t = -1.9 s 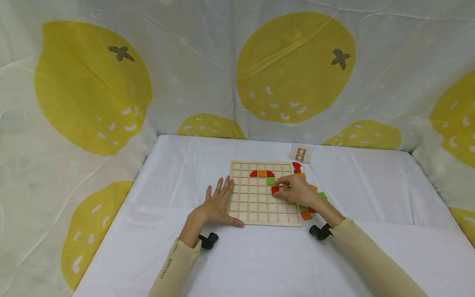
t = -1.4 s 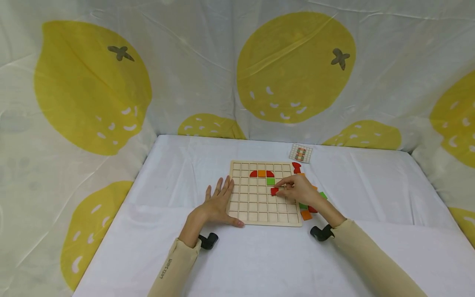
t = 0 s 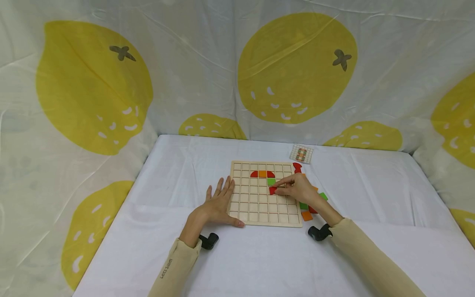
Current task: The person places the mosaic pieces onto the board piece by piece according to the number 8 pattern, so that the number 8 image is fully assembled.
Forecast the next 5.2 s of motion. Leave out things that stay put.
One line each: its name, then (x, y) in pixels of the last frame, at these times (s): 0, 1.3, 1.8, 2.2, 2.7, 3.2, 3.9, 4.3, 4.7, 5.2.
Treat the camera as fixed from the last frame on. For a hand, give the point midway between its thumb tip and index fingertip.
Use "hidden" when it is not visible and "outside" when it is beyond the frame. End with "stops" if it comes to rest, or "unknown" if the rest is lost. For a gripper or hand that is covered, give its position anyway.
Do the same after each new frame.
orange square tile: hidden hidden hidden (312, 190) (312, 190) (311, 189) (312, 189) (309, 187) (287, 187) (267, 190)
right hand: (269, 191) (283, 189) (301, 188) (308, 188) (310, 190) (308, 190) (310, 191) (307, 188) (284, 189) (264, 192)

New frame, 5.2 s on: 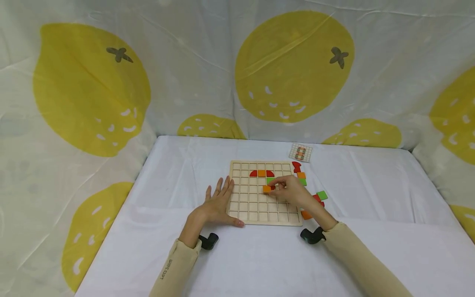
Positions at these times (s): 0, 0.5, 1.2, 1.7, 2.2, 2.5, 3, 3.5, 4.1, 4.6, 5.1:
right hand: (264, 191) (262, 190) (260, 189) (260, 190) (259, 189) (261, 189) (288, 191) (307, 195) stops

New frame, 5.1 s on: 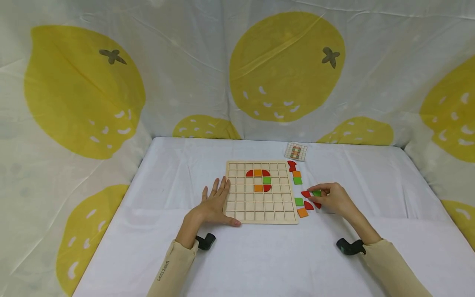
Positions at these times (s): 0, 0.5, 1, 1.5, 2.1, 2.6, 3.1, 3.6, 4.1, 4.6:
red quarter-circle tile: (306, 194) (294, 189) (263, 188) (253, 188) stops
right hand: (304, 195) (293, 191) (261, 190) (250, 190) (249, 190) (248, 189) (247, 189) (256, 187) (280, 185) (296, 186)

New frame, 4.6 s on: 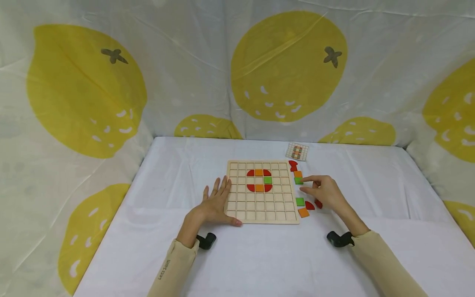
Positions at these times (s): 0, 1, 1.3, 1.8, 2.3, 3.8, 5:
green square tile: (298, 181) (298, 181) (298, 181) (298, 183) (299, 183) (255, 180) (251, 180)
right hand: (297, 186) (297, 182) (297, 183) (298, 184) (299, 185) (253, 181) (250, 180)

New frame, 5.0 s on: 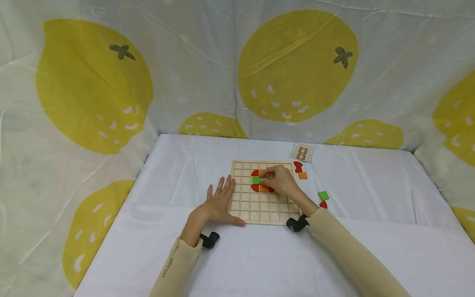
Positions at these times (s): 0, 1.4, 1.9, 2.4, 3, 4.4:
red quarter-circle tile: (324, 205) (324, 205) (324, 205) (324, 205) (324, 206) (313, 197)
right hand: (255, 180) (286, 182) (310, 188) (320, 194) (322, 203) (308, 199)

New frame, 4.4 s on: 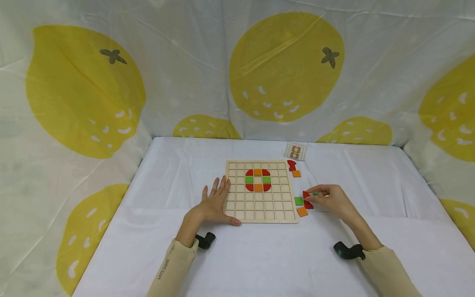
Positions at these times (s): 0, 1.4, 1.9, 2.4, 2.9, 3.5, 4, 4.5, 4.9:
red quarter-circle tile: (306, 195) (268, 196) stops
right hand: (302, 196) (265, 199) (265, 200) (284, 192) (299, 184) (295, 174) (293, 175) (296, 180) (295, 181)

